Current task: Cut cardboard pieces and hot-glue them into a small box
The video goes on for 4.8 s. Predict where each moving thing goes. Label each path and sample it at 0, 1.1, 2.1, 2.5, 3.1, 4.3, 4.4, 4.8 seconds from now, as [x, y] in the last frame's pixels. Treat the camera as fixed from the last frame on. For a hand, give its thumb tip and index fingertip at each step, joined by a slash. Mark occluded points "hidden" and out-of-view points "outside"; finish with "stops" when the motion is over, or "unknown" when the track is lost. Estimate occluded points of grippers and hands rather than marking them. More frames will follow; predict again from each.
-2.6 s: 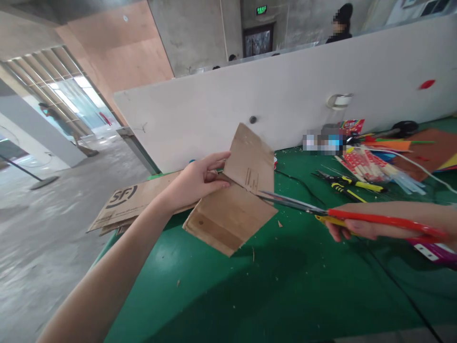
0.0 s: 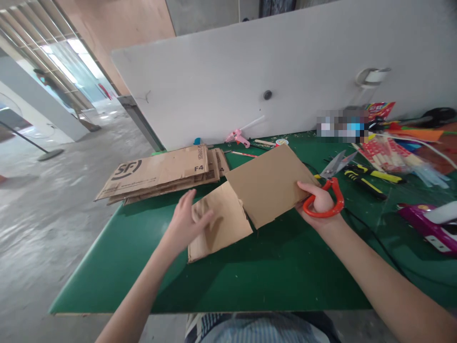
scissors with red and yellow handles: [328, 181] [322, 187] [276, 189] [267, 182] [269, 180] [274, 185] stops
brown cardboard piece: [270, 185] [257, 169] [244, 128] [243, 122] [241, 121] [249, 129] stops
brown cardboard piece: [220, 221] [213, 227] [208, 192] [208, 190] [212, 190] [217, 193] [216, 193] [219, 199]
left hand: [212, 210]/[201, 192] [228, 170]/[217, 179] [212, 139]/[202, 149] [208, 138]/[200, 149] [208, 138]/[201, 149] [217, 139]/[209, 150] [216, 140]/[209, 150] [221, 140]/[212, 151]
right hand: [296, 182]/[294, 177] [309, 194]/[309, 202] [277, 205]/[292, 206] [269, 195]/[282, 197] [268, 192]/[285, 194] [268, 196]/[289, 203] [266, 196]/[288, 204] [272, 200]/[294, 205]

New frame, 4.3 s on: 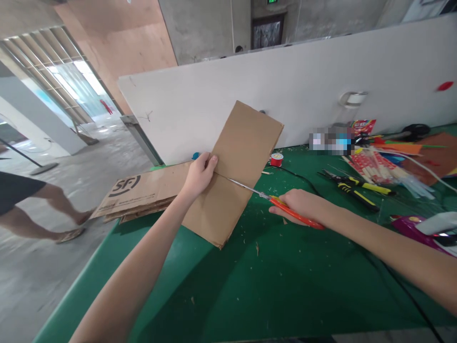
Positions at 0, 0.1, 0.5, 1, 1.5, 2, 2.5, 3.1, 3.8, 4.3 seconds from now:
scissors with red and yellow handles: [271, 199] [271, 199] [274, 202] [282, 198] [289, 194] [275, 199] stops
brown cardboard piece: [246, 146] [246, 146] [248, 147] [255, 172] [239, 233] [240, 240] stops
brown cardboard piece: [216, 211] [216, 211] [219, 217] [197, 259] stops
stack of flattened printed cardboard boxes: [146, 191] [146, 191] [146, 191] [146, 191] [146, 191] [159, 184] [170, 178] [172, 174] stops
left hand: [215, 157]/[208, 167] [215, 157]/[208, 167] [219, 158]/[211, 168] [228, 166]/[224, 175] [212, 217]/[205, 228] [163, 203]/[166, 188] [187, 196]/[190, 182] [188, 189]/[194, 177] [246, 171]/[244, 162] [252, 159]/[247, 155]

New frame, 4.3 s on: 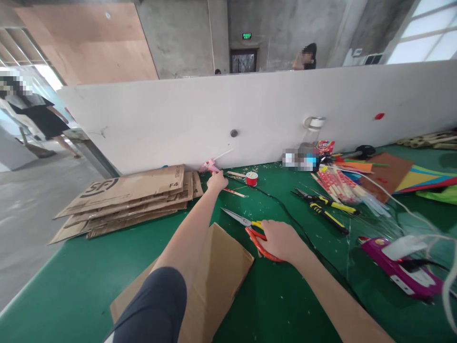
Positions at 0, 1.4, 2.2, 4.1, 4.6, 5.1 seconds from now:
scissors with red and yellow handles: [250, 227] [250, 227] [249, 228] [278, 276] stops
brown cardboard piece: [220, 276] [220, 276] [167, 268] [240, 218] [292, 192] [238, 204]
brown cardboard piece: [130, 300] [130, 300] [105, 334] [212, 271] [240, 271] [162, 257]
left hand: [227, 179]/[223, 174] [160, 292]/[167, 257] [145, 260]/[136, 242] [233, 301]/[225, 250] [207, 246]/[220, 239] [168, 221]/[174, 223]
right hand: [256, 234]/[265, 234] [255, 231]/[264, 232] [254, 230]/[263, 230] [223, 208]/[207, 212] [233, 198]/[222, 207] [235, 209]/[218, 216]

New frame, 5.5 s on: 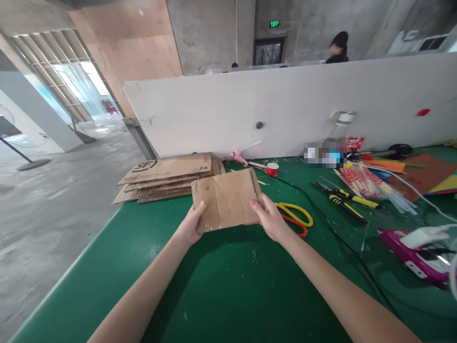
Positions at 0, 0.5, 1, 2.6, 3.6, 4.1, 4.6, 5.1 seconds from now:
scissors with red and yellow handles: [284, 214] [275, 207] [268, 206] [262, 222] [265, 222] [263, 221] [263, 218] [262, 214]
brown cardboard piece: [257, 188] [249, 186] [236, 177] [237, 171] [237, 171] [237, 170] [242, 174] [245, 174]
brown cardboard piece: [225, 201] [216, 195] [205, 188] [208, 190] [211, 190] [208, 188] [213, 191] [216, 191]
left hand: [207, 200]/[209, 199] [204, 203]/[203, 197] [194, 197]/[193, 191] [196, 199]/[196, 192] [197, 199]/[199, 193] [195, 198]/[195, 192] [200, 202]/[200, 196] [203, 203]/[202, 196]
right hand: [251, 200]/[247, 197] [289, 220]/[288, 217] [290, 241]/[284, 230] [257, 238]/[265, 246] [257, 230]/[275, 246] [257, 235]/[274, 246] [257, 230]/[272, 243] [255, 221]/[276, 238]

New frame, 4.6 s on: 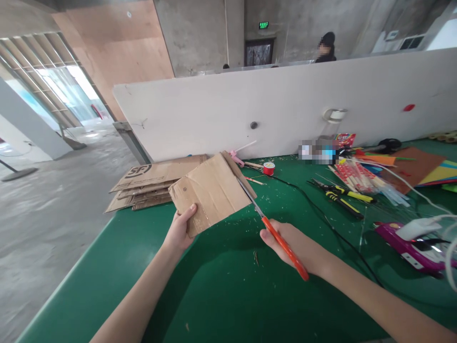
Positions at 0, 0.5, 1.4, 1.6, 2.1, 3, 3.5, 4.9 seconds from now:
scissors with red and yellow handles: [264, 219] [263, 215] [263, 220] [261, 219] [263, 216] [296, 196] [295, 200] [268, 218]
brown cardboard piece: [240, 175] [243, 175] [247, 180] [244, 180] [245, 180] [240, 225] [233, 206] [205, 186]
left hand: [199, 206]/[198, 199] [201, 207]/[199, 199] [202, 208]/[202, 201] [200, 208]/[198, 200] [202, 208]/[201, 202] [221, 240]/[224, 227] [199, 214]/[200, 196] [187, 201]/[184, 197]
right hand: [257, 231]/[273, 243] [255, 222]/[277, 238] [254, 235]/[274, 243] [255, 233]/[276, 246] [257, 228]/[269, 240] [273, 206]/[275, 207] [268, 206]/[276, 209] [263, 236]/[270, 240]

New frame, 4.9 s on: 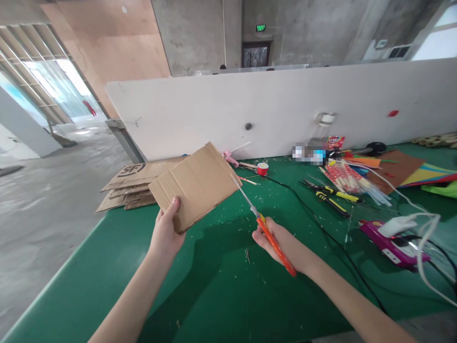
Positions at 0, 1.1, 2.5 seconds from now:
scissors with red and yellow handles: [258, 217] [240, 227] [221, 252]
brown cardboard piece: [198, 186] [178, 191] [147, 184]
left hand: [179, 200]/[177, 196] [171, 209]/[176, 204] [149, 207]/[159, 204]
right hand: [253, 234]/[260, 238] [226, 257]/[254, 241] [209, 282]/[234, 250]

